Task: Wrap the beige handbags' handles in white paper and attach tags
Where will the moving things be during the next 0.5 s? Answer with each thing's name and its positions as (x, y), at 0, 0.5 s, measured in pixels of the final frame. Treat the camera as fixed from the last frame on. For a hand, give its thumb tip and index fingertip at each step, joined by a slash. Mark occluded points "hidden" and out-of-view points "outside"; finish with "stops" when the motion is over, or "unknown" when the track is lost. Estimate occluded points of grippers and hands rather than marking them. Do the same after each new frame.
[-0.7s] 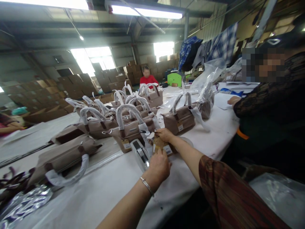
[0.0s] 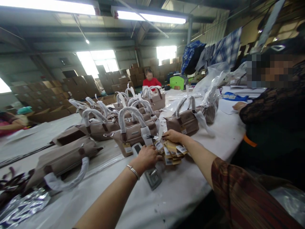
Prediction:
bundle of brown paper tags: (173, 151) (164, 157)
left hand: (161, 157)/(158, 156) (150, 168)/(152, 163)
right hand: (163, 139)/(161, 139) (156, 144)/(153, 145)

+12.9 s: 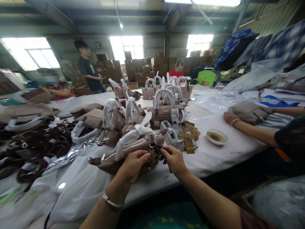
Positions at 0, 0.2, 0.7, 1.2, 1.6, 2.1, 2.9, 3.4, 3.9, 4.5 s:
beige handbag with wrapped handles: (127, 157) (127, 158) (128, 157) (128, 156) (126, 154) (127, 155) (129, 153) (130, 152) stops
left hand: (152, 154)/(152, 155) (150, 153)/(150, 155) (156, 163)/(158, 160) (155, 155)/(154, 160) (156, 155)/(156, 157) (157, 155)/(157, 157) (156, 156)/(155, 161) (154, 154)/(153, 160) stops
right hand: (160, 149)/(160, 150) (162, 147)/(162, 148) (158, 152)/(158, 155) (161, 152)/(157, 156) (154, 157)/(153, 160) (165, 147)/(162, 139) (160, 162)/(158, 165) (164, 152)/(163, 151) (161, 145)/(159, 148) (158, 151)/(157, 154)

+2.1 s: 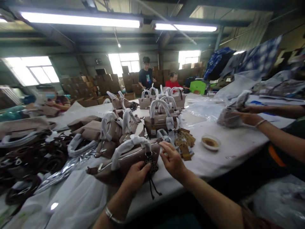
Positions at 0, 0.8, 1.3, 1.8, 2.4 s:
left hand: (153, 163)/(154, 165) (153, 164)/(152, 170) (151, 163)/(150, 169) stops
right hand: (161, 155)/(157, 147) (157, 170)/(155, 174) (161, 160)/(159, 159) (157, 154)/(155, 156) (155, 160)/(154, 163)

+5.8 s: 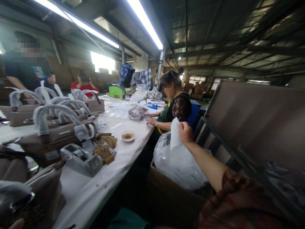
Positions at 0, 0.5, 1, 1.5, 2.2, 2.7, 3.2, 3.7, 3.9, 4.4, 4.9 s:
sheet of white wrapping paper: (175, 135) (137, 185) (93, 207) (85, 228) outside outside outside outside outside outside outside
right hand: (180, 124)/(179, 125) (121, 167)/(126, 168) (93, 195)/(93, 183) (76, 210)/(74, 209) (31, 213)/(21, 225) outside (26, 227)/(33, 227) (27, 228)/outside outside outside (41, 220)/(39, 212)

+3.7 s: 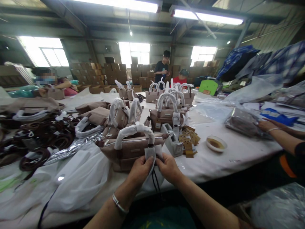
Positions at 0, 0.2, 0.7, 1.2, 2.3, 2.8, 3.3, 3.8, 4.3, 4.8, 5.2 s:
sheet of white wrapping paper: (152, 169) (153, 169) (156, 182) (156, 180) (154, 174) (152, 173) (152, 175) (151, 175) (151, 177) stops
right hand: (154, 158)/(152, 159) (156, 166)/(155, 162) (164, 183)/(161, 181) (159, 160)/(157, 154) (153, 173)/(150, 164) (182, 171)/(177, 168) (177, 140)/(177, 141) (180, 149)/(180, 153) (159, 155)/(159, 159) (149, 153)/(148, 156) (146, 151)/(150, 156)

